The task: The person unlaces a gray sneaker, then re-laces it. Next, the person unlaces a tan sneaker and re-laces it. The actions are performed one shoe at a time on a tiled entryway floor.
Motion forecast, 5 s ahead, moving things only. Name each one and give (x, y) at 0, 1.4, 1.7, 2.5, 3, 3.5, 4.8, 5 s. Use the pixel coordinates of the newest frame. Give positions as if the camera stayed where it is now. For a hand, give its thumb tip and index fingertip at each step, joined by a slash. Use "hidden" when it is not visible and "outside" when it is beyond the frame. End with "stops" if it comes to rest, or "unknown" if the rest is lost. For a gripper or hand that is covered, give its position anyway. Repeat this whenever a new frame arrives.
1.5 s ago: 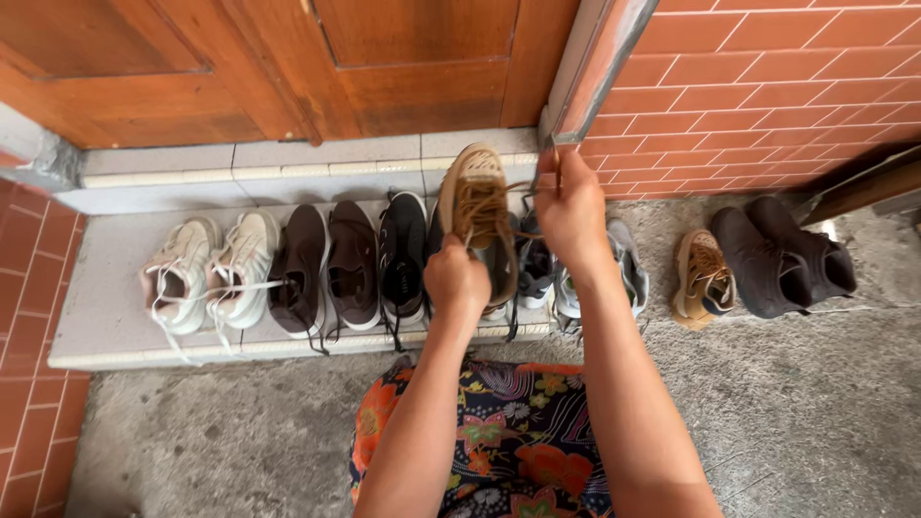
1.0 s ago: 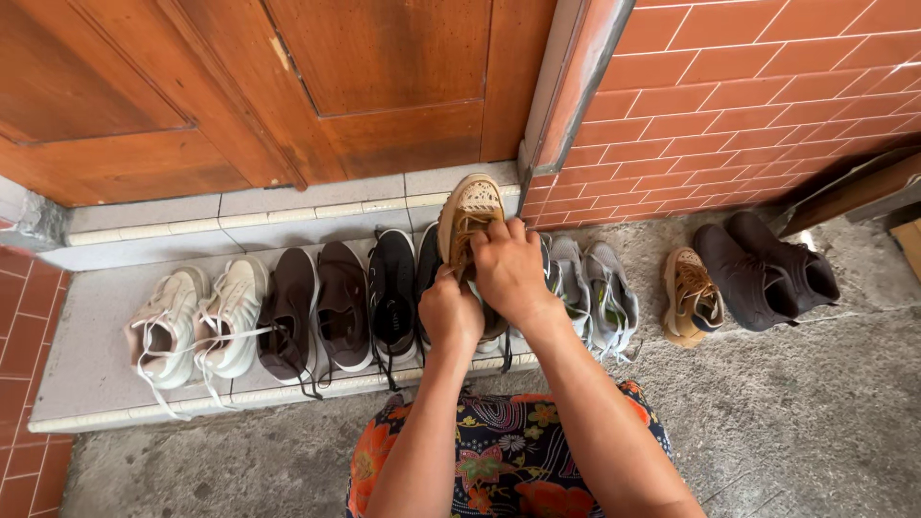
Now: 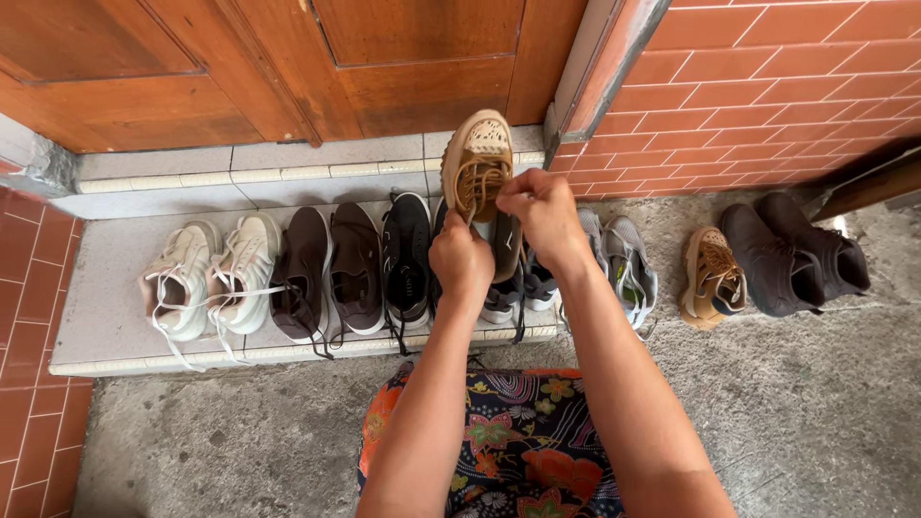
tan sneaker: (481, 184) (464, 176) (466, 174) (466, 176) (474, 183) (478, 172) (429, 173) (467, 173)
brown shoelace: (484, 181) (464, 173) (470, 175) (470, 179) (480, 178) (486, 170) (438, 174) (472, 167)
left hand: (468, 228)/(462, 218) (449, 223)/(439, 200) (451, 225)/(438, 201) (448, 225)/(445, 207) (457, 226)/(448, 204) (459, 225)/(449, 199) (424, 220)/(419, 203) (448, 221)/(441, 195)
right hand: (506, 200)/(508, 194) (536, 188)/(534, 164) (490, 230)/(486, 223) (499, 223)/(500, 218) (500, 200)/(507, 159) (491, 202)/(486, 195) (594, 177)/(587, 176) (503, 185)/(496, 169)

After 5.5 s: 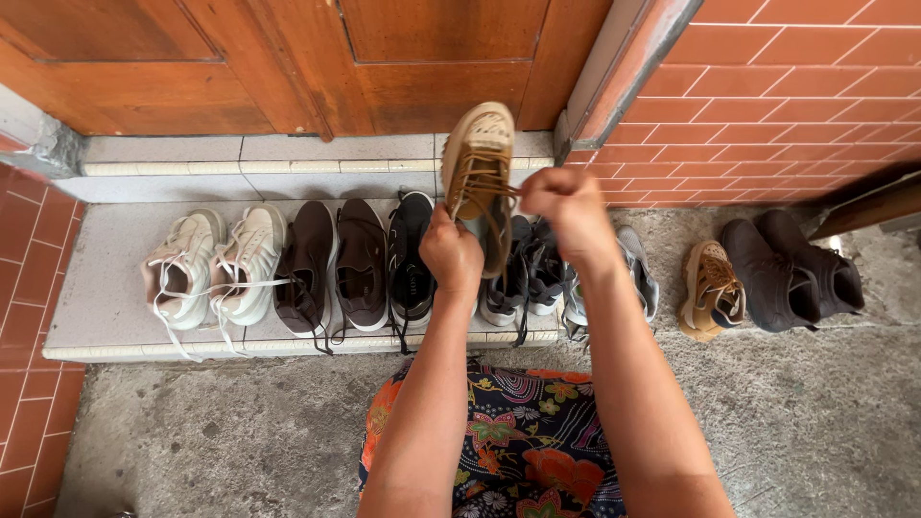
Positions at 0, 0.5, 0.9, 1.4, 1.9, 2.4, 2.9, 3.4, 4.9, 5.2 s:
tan sneaker: (479, 181) (490, 183) (451, 181) (504, 171) (502, 177) (500, 183) (485, 185) (480, 182) (485, 176) (481, 172)
brown shoelace: (486, 178) (499, 175) (459, 175) (503, 167) (504, 173) (506, 176) (493, 181) (492, 176) (488, 168) (488, 166)
right hand: (534, 202)/(533, 202) (570, 177)/(560, 174) (615, 180)/(593, 189) (513, 187)/(512, 170) (510, 206)/(517, 205) (518, 206)/(514, 205) (522, 200)/(515, 207) (535, 176)/(543, 155) (534, 179)/(534, 174) (504, 199)/(509, 187)

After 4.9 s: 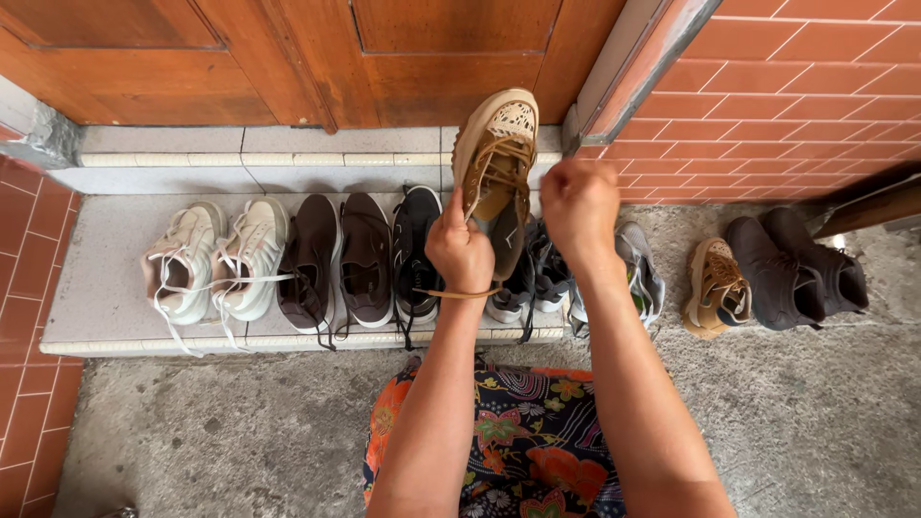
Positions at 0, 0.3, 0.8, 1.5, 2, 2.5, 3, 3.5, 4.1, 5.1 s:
tan sneaker: (497, 173) (493, 168) (503, 176) (485, 177) (491, 167) (480, 169) (499, 173) (455, 172) (469, 172) (501, 173)
brown shoelace: (502, 164) (501, 162) (510, 170) (498, 183) (491, 156) (484, 169) (508, 173) (478, 172) (477, 170) (513, 173)
left hand: (465, 221)/(460, 186) (463, 218)/(457, 187) (471, 220)/(466, 190) (455, 220)/(449, 190) (472, 217)/(464, 186) (467, 215)/(464, 191) (477, 219)/(473, 193) (439, 210)/(437, 196) (452, 220)/(451, 193) (469, 227)/(464, 196)
right hand: (549, 176)/(549, 171) (516, 196)/(522, 184) (531, 193)/(542, 186) (541, 177)/(542, 181) (523, 196)/(528, 190) (533, 166)/(532, 154) (538, 174)/(532, 173) (625, 159)/(627, 144) (523, 201)/(525, 174) (540, 172)/(541, 160)

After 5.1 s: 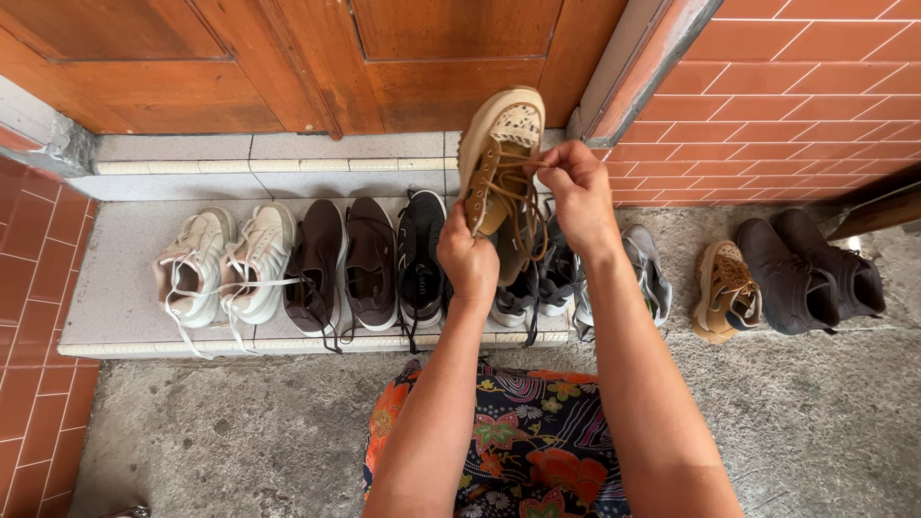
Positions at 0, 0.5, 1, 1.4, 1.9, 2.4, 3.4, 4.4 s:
tan sneaker: (501, 176) (476, 174) (456, 180) (469, 179) (479, 178) (481, 181) (468, 172) (500, 172)
brown shoelace: (511, 176) (489, 174) (475, 169) (484, 165) (487, 172) (493, 178) (480, 172) (503, 161)
left hand: (469, 230)/(464, 198) (459, 220)/(453, 198) (439, 215)/(437, 202) (446, 215)/(441, 198) (460, 224)/(453, 201) (459, 227)/(456, 201) (449, 217)/(444, 192) (472, 227)/(464, 195)
right hand: (538, 174)/(539, 162) (527, 186)/(525, 187) (652, 163)/(658, 169) (729, 148)/(715, 153) (508, 177)/(509, 162) (569, 167)/(563, 163) (522, 187)/(531, 184) (523, 176)/(523, 172)

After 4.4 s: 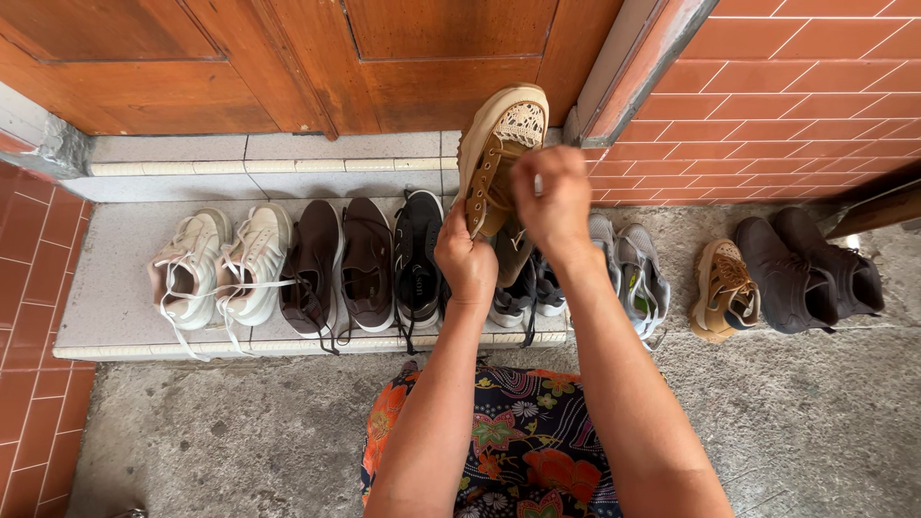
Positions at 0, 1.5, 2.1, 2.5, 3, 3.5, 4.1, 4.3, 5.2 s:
tan sneaker: (498, 173) (460, 169) (480, 181) (484, 179) (499, 167) (465, 179) (486, 167) (489, 179) (490, 174)
brown shoelace: (501, 161) (474, 166) (489, 167) (500, 169) (503, 162) (478, 176) (495, 159) stops
left hand: (470, 228)/(462, 196) (441, 213)/(439, 192) (456, 220)/(453, 200) (456, 217)/(455, 199) (472, 229)/(469, 199) (446, 220)/(444, 199) (462, 217)/(462, 197) stops
right hand: (520, 176)/(521, 172) (574, 166)/(568, 154) (532, 162)/(531, 164) (642, 122)/(635, 145) (521, 180)/(516, 158) (661, 121)/(648, 133) (491, 209)/(489, 193) (517, 178)/(518, 178) (502, 179)/(504, 182)

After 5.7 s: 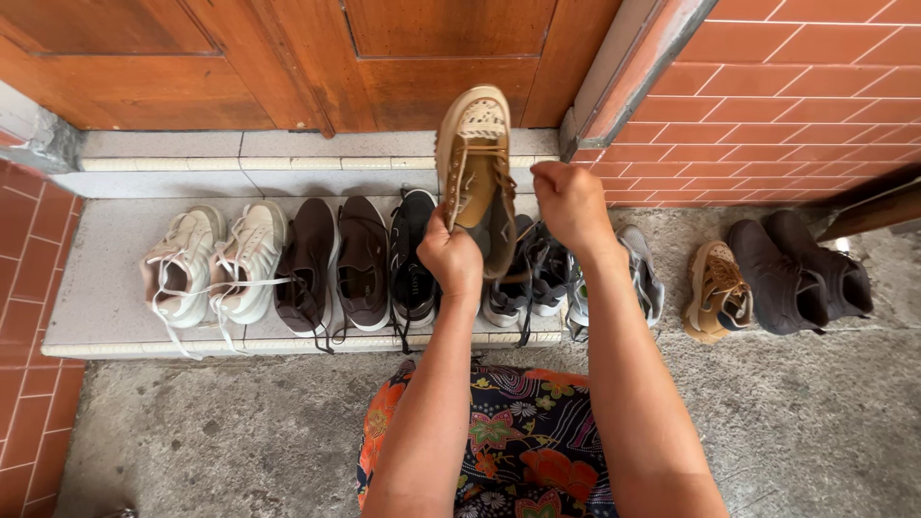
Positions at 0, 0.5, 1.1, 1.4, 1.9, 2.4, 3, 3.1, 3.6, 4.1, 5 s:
tan sneaker: (476, 176) (484, 170) (470, 166) (491, 175) (505, 186) (474, 182) (470, 174) (490, 177) (469, 180) (515, 189) (474, 189)
brown shoelace: (484, 158) (487, 156) (471, 157) (496, 163) (511, 163) (494, 165) (494, 166) (500, 157) (470, 160) (525, 163) (497, 173)
left hand: (452, 219)/(450, 195) (458, 215)/(455, 194) (451, 214)/(447, 195) (459, 223)/(459, 195) (469, 221)/(468, 197) (443, 215)/(441, 198) (442, 224)/(442, 197) (456, 226)/(456, 200) (448, 220)/(449, 201) (480, 234)/(481, 206) (447, 224)/(449, 208)
right hand: (534, 184)/(531, 169) (507, 198)/(525, 192) (484, 222)/(478, 215) (525, 170)/(530, 157) (540, 169)/(535, 170) (594, 178)/(591, 162) (535, 162)/(539, 155) (522, 169)/(527, 160) (597, 175)/(593, 152) (553, 158)/(551, 148) (632, 154)/(625, 148)

